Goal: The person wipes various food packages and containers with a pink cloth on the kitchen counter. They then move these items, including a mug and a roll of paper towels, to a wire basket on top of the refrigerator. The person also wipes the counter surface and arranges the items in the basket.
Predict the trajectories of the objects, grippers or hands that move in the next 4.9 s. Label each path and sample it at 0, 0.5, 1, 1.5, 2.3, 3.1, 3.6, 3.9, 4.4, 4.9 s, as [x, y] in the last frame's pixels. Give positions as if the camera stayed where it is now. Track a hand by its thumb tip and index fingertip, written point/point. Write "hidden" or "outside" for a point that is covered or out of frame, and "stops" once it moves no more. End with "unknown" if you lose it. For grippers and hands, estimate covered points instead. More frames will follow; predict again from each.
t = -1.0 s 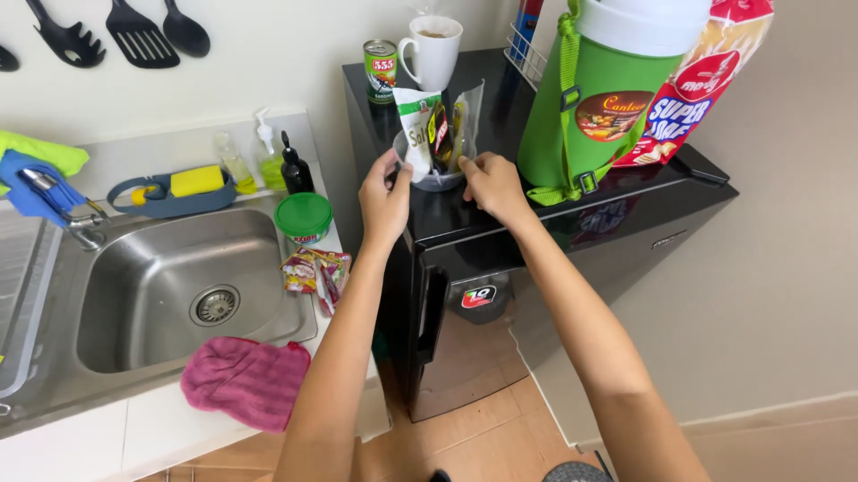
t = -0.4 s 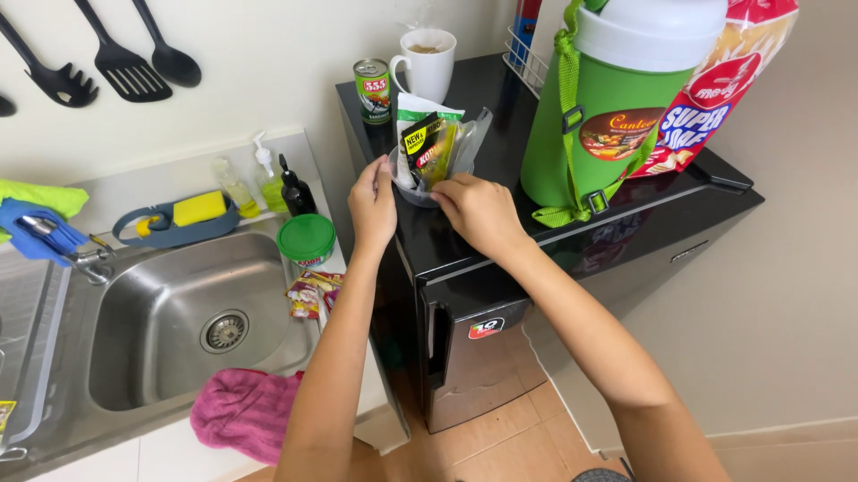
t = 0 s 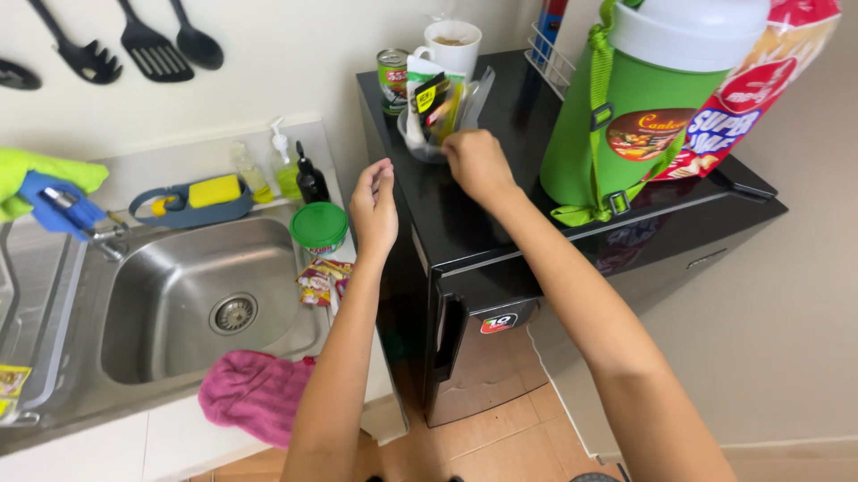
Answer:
red and white soy sauce pouch: [335, 291] [335, 291] [338, 296] [338, 299] [340, 314] [331, 288] [257, 324] [254, 333] [303, 358] [253, 375]
left hand: [388, 169]/[387, 161] [284, 236]/[285, 227] [251, 334]/[254, 326] [284, 356]/[288, 347] [315, 364]/[296, 305] [341, 327]/[328, 300] [266, 346]/[247, 335] [262, 361]/[238, 345] [229, 380]/[233, 353] [187, 390]/[191, 383]
right hand: [446, 150]/[446, 147] [331, 218]/[328, 209] [306, 323]/[342, 274] [327, 296]/[331, 278] [349, 291]/[340, 288] [315, 253]/[312, 249] [249, 285]/[233, 278] [252, 294]/[245, 297] [266, 318]/[255, 316] [291, 339]/[284, 331]

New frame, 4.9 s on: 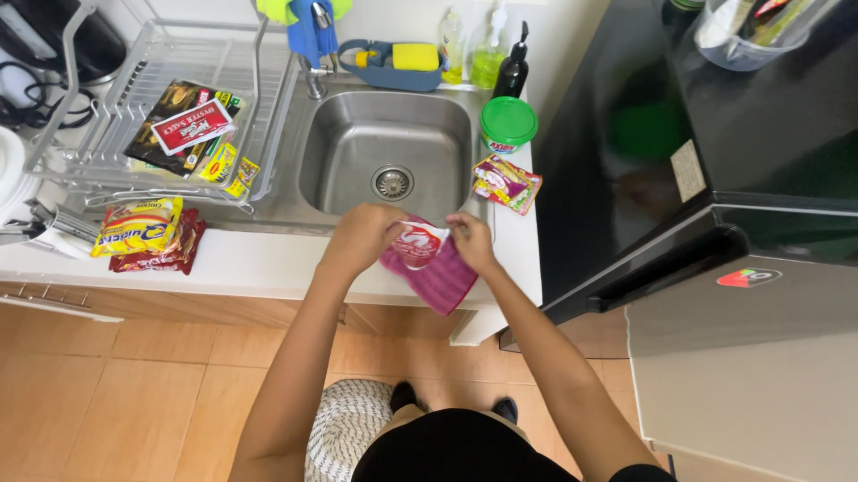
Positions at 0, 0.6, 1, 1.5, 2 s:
red and white soy sauce pouch: [418, 244] [366, 239] [366, 237] [378, 236] [380, 233]
pink cloth: [437, 273] [447, 258] [422, 246] [410, 248] [399, 251]
left hand: [408, 229]/[410, 225] [347, 229]/[348, 226] [360, 227]/[356, 219] [387, 225]/[387, 221] [387, 221]/[386, 221]
right hand: [453, 226]/[447, 217] [433, 242]/[438, 235] [444, 227]/[432, 220] [429, 226]/[418, 223] [417, 228]/[403, 207]

